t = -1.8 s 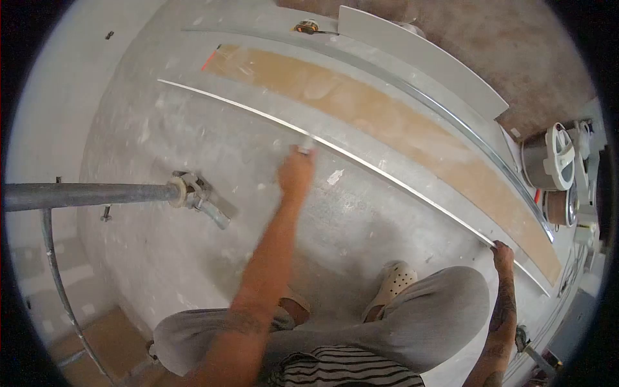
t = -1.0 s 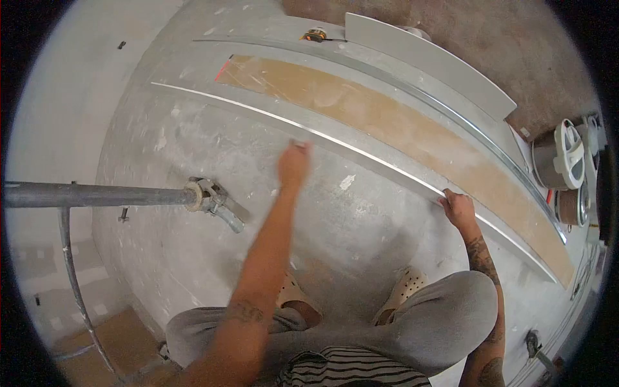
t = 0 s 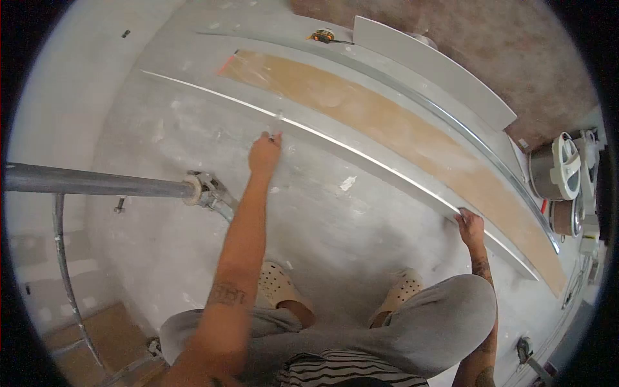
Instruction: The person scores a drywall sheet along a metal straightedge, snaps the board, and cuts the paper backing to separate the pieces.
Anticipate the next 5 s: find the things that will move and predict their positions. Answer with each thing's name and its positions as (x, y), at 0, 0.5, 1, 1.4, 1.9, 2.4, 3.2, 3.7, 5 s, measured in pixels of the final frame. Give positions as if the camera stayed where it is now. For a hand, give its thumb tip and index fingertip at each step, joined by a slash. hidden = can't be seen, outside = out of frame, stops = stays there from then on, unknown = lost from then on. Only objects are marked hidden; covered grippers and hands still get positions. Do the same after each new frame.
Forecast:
long white drywall strip: (343, 145) (334, 139) (332, 136) (331, 137) (315, 126) (303, 121) (292, 118) (286, 114) (324, 129)
utility knife: (276, 129) (296, 135) (392, 178) (281, 128) (331, 151) (361, 161) (399, 180) (400, 178) (412, 191)
left hand: (280, 132)/(269, 138) (302, 136)/(292, 142) (393, 186)/(377, 185) (286, 132)/(274, 139) (339, 155)/(324, 157) (368, 169)/(351, 169) (402, 189)/(385, 184) (398, 186)/(382, 184) (417, 200)/(401, 197)
right hand: (457, 214)/(460, 209) (432, 192)/(435, 188) (467, 222)/(474, 210) (474, 227)/(477, 223) (466, 217)/(470, 210) (445, 201)/(450, 197) (444, 198)/(448, 194) (448, 204)/(456, 202) (339, 138)/(339, 139)

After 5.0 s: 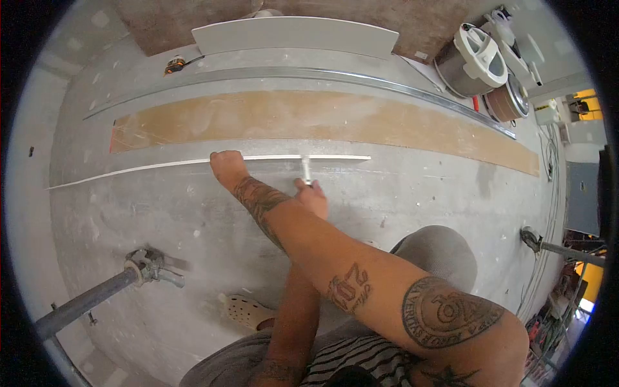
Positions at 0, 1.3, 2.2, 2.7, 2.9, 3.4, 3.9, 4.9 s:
long white drywall strip: (198, 161) (147, 185) (190, 169) (192, 166) (183, 163) (189, 165) (173, 163) (156, 175)
utility knife: (307, 171) (188, 182) (137, 182) (232, 172) (145, 177) (250, 172) (193, 173) (325, 184)
left hand: (314, 178)/(300, 182) (200, 180)/(200, 188) (140, 184)/(138, 195) (232, 181)/(222, 188) (149, 177)/(145, 188) (250, 179)/(236, 185) (199, 176)/(191, 184) (330, 190)/(317, 192)
right hand: (215, 160)/(216, 161) (300, 222)/(288, 180) (362, 176)/(359, 170) (360, 171)/(357, 164) (341, 165)/(336, 156) (341, 166)/(340, 156) (348, 162)/(350, 156) (231, 174)/(234, 155)

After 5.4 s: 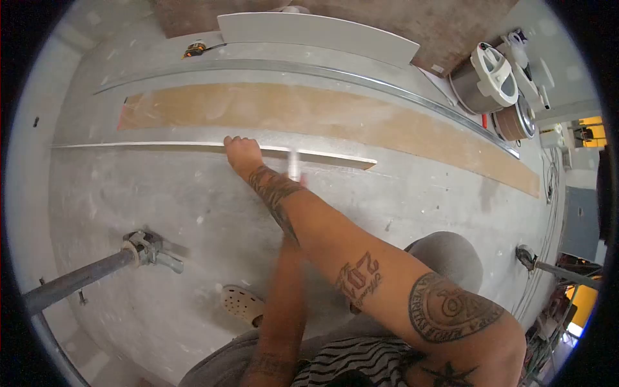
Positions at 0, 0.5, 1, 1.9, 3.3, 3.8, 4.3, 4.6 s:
long white drywall strip: (198, 144) (208, 145) (195, 142) (270, 156) (280, 159) (282, 159) (270, 159) (287, 158)
utility knife: (294, 166) (323, 169) (295, 206) (155, 156) (349, 188) (397, 204) (190, 161) (154, 190)
left hand: (303, 173)/(287, 174) (326, 176)/(314, 181) (296, 222)/(289, 223) (159, 154)/(153, 165) (349, 196)/(333, 201) (390, 213)/(376, 209) (200, 163)/(197, 171) (158, 180)/(161, 190)
right hand: (231, 146)/(231, 143) (230, 146)/(232, 145) (261, 150)/(267, 143) (462, 205)/(461, 199) (463, 203)/(463, 200) (462, 204)/(462, 200) (357, 184)/(353, 165) (415, 190)/(417, 184)

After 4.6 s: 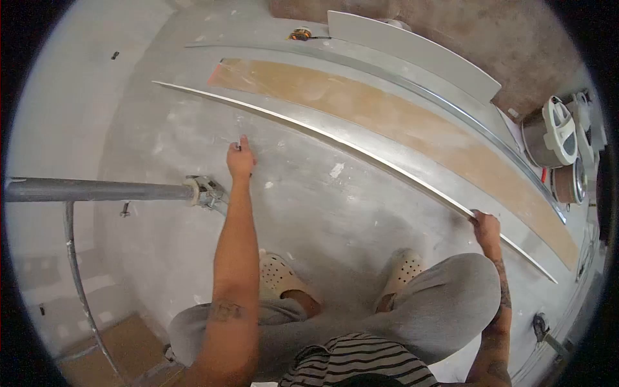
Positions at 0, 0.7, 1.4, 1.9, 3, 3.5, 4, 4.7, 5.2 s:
long white drywall strip: (368, 155) (372, 156) (379, 161) (380, 157) (387, 167) (390, 170) (402, 179) (416, 181) (433, 189)
utility knife: (238, 142) (282, 125) (346, 153) (364, 152) (246, 113) (381, 174) (400, 188) (216, 137) (247, 113)
left hand: (245, 134)/(244, 145) (288, 125)/(276, 133) (352, 159)/(341, 166) (368, 161)/(357, 170) (248, 115)/(240, 124) (375, 175)/(361, 177) (402, 195)/(389, 196) (221, 129)/(221, 142) (250, 113)/(242, 123)
right hand: (470, 217)/(473, 212) (493, 235)/(496, 228) (494, 234)/(496, 229) (433, 196)/(438, 174) (488, 234)/(490, 227) (489, 234)/(490, 228) (489, 234)/(490, 227) (483, 230)/(482, 223) (499, 240)/(500, 234)

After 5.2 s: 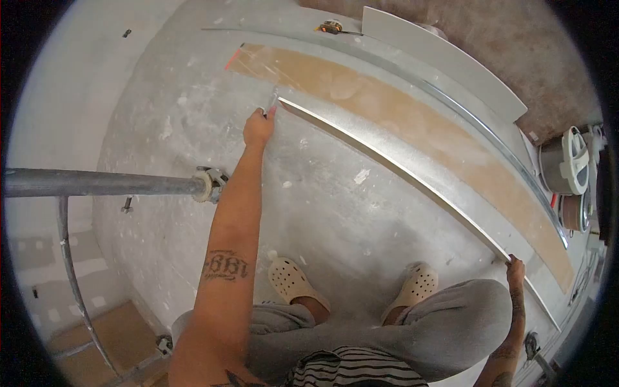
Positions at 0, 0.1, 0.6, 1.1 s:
utility knife: (271, 104) (271, 105) (311, 126) (455, 222)
left hand: (274, 105)/(263, 115) (275, 107)/(264, 114) (317, 131)/(304, 140) (445, 233)/(439, 228)

